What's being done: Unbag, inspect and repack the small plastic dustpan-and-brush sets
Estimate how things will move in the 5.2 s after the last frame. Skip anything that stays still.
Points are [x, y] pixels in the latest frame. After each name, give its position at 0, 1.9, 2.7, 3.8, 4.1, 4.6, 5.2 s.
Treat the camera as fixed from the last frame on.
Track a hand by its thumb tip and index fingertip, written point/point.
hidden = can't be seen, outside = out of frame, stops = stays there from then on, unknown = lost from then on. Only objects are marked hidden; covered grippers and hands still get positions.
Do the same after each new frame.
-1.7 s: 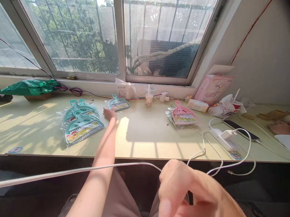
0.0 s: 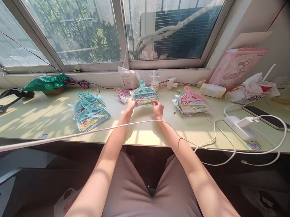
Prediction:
teal dustpan: [145, 95] [151, 99] [138, 108] [147, 109] [150, 109] [152, 107] [151, 106]
teal hand brush: [145, 93] [153, 97] [154, 106] [149, 107] [151, 110] [152, 106] [151, 105]
colorful label card: [146, 99] [175, 108] stops
clear plastic bag: [145, 96] [109, 97] stops
left hand: [140, 97]/[137, 95] [151, 106]/[149, 100] [132, 101]/[132, 103] unknown
right hand: [153, 103]/[151, 103] [151, 101]/[150, 96] [155, 100]/[157, 102] [156, 101]/[153, 98] [158, 101]/[157, 101] [155, 100]/[157, 100] [161, 97]/[158, 98]

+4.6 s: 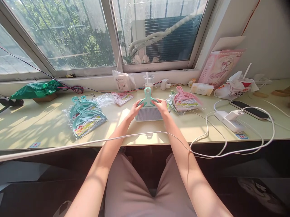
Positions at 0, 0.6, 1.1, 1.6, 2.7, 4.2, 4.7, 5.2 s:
teal dustpan: [148, 108] [146, 107] [132, 102] [131, 103] hidden [142, 101] [147, 101] [146, 104]
teal hand brush: [148, 107] [146, 106] [132, 102] [131, 103] hidden [142, 99] [147, 100] [145, 103]
colorful label card: [169, 106] [169, 106] [148, 107] [145, 114] [146, 106] [146, 105] [151, 103] [147, 105]
clear plastic bag: [105, 100] [105, 100] [105, 100] [105, 100] [105, 100] [105, 100] [105, 100] [114, 100]
left hand: [145, 104]/[146, 101] [142, 102]/[141, 101] [129, 102]/[126, 101] [128, 100]/[125, 100] unknown
right hand: [150, 100]/[152, 101] [155, 97]/[153, 99] [148, 111]/[145, 111] [148, 115]/[147, 111] [147, 103]/[147, 107] [148, 105]/[152, 104] stops

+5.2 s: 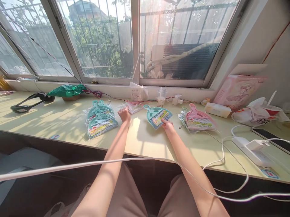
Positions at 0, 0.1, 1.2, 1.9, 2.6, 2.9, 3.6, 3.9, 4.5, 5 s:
teal dustpan: [157, 116] [159, 115] [158, 115] [155, 113] [160, 111] [158, 113] [156, 114] [161, 110] [170, 107] [166, 110]
teal hand brush: [157, 115] [159, 114] [158, 115] [155, 112] [160, 110] [159, 112] [156, 113] [161, 109] [170, 106] [165, 109]
colorful label card: [160, 118] [162, 117] [162, 117] [159, 116] [163, 113] [163, 115] [161, 114] [163, 114] [171, 113] [168, 116]
clear plastic bag: [128, 108] [135, 105] [141, 104] [149, 99] [156, 106] [154, 111] [153, 113] [159, 109] [171, 107] [166, 110]
left hand: [127, 111]/[130, 108] [132, 112]/[136, 107] [143, 111]/[145, 109] [149, 107]/[153, 109] [156, 117]/[161, 114] [154, 120]/[159, 114] [153, 122]/[159, 117] [157, 119]/[162, 111] unknown
right hand: [160, 119]/[163, 118] [162, 118]/[164, 117] [161, 117]/[163, 116] [159, 116]/[161, 115] [162, 115]/[162, 115] [161, 117]/[168, 113] [159, 118]/[161, 114] unknown

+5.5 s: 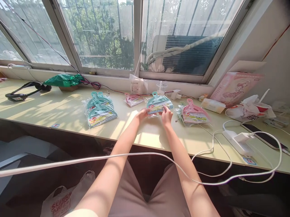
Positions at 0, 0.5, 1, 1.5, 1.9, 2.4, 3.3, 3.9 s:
teal dustpan: [158, 104] [149, 107] [153, 110] [157, 108] [161, 106] [160, 105] [160, 100] [196, 113]
teal hand brush: [158, 102] [149, 106] [153, 108] [157, 107] [161, 104] [161, 104] [160, 99] [195, 112]
colorful label card: [159, 108] [150, 110] [153, 112] [156, 113] [161, 110] [160, 109] [161, 104] [197, 117]
clear plastic bag: [158, 105] [149, 108] [153, 110] [157, 110] [161, 107] [160, 106] [160, 101] [196, 115]
left hand: [152, 109]/[154, 107] [141, 110]/[143, 108] [147, 114]/[146, 111] [150, 110]/[153, 109] [157, 115]/[156, 104] [153, 119]/[156, 108] [152, 107]/[150, 104] [134, 104]/[131, 102]
right hand: [163, 108]/[162, 104] [161, 111]/[159, 112] [161, 107]/[161, 110] [166, 108]/[167, 106] [170, 110]/[170, 108] [171, 111]/[170, 109] [164, 107]/[164, 108] [200, 120]/[202, 123]

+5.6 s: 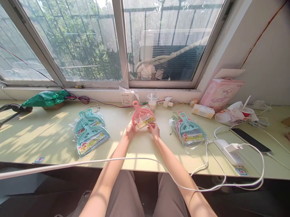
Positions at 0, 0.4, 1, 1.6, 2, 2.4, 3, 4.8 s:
pink dustpan: [143, 117] [143, 120] [143, 121] [145, 120] [143, 123] [148, 119] [138, 118] [149, 121]
pink hand brush: [142, 116] [142, 119] [143, 119] [144, 119] [142, 122] [148, 118] [138, 118] [151, 122]
colorful label card: [145, 122] [146, 126] [147, 126] [148, 124] [146, 127] [152, 124] [157, 127] hidden
clear plastic bag: [143, 119] [143, 122] [143, 123] [143, 124] [137, 118] [113, 117] stops
left hand: [138, 123]/[138, 118] [137, 120]/[140, 118] [132, 117]/[134, 118] [132, 117]/[136, 117] [126, 118]/[130, 118] [121, 116]/[125, 116] [133, 119]/[132, 118] [144, 126]/[145, 120]
right hand: [148, 123]/[150, 125] [148, 124]/[151, 123] [150, 124]/[150, 123] [150, 123]/[152, 120] [148, 124]/[150, 122] [153, 123]/[155, 120] [158, 125]/[163, 121] [148, 123]/[149, 119]

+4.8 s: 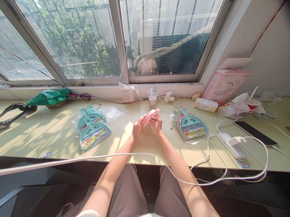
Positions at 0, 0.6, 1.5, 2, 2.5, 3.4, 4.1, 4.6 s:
pink dustpan: [150, 116] [148, 116] [125, 110] [133, 117] [136, 120] [143, 126] [144, 129] [141, 132]
pink hand brush: [151, 117] [150, 117] [149, 119] [153, 121] [149, 126] [144, 123] [144, 126] [141, 130]
left hand: [145, 122]/[145, 115] [143, 120]/[143, 114] [117, 115]/[116, 108] [125, 116]/[127, 115] unknown
right hand: [148, 118]/[149, 114] [146, 118]/[148, 115] [148, 118]/[148, 116] [154, 115]/[155, 116] [153, 122]/[150, 124] [150, 119]/[147, 119] [146, 120]/[145, 116] [143, 124]/[140, 120]

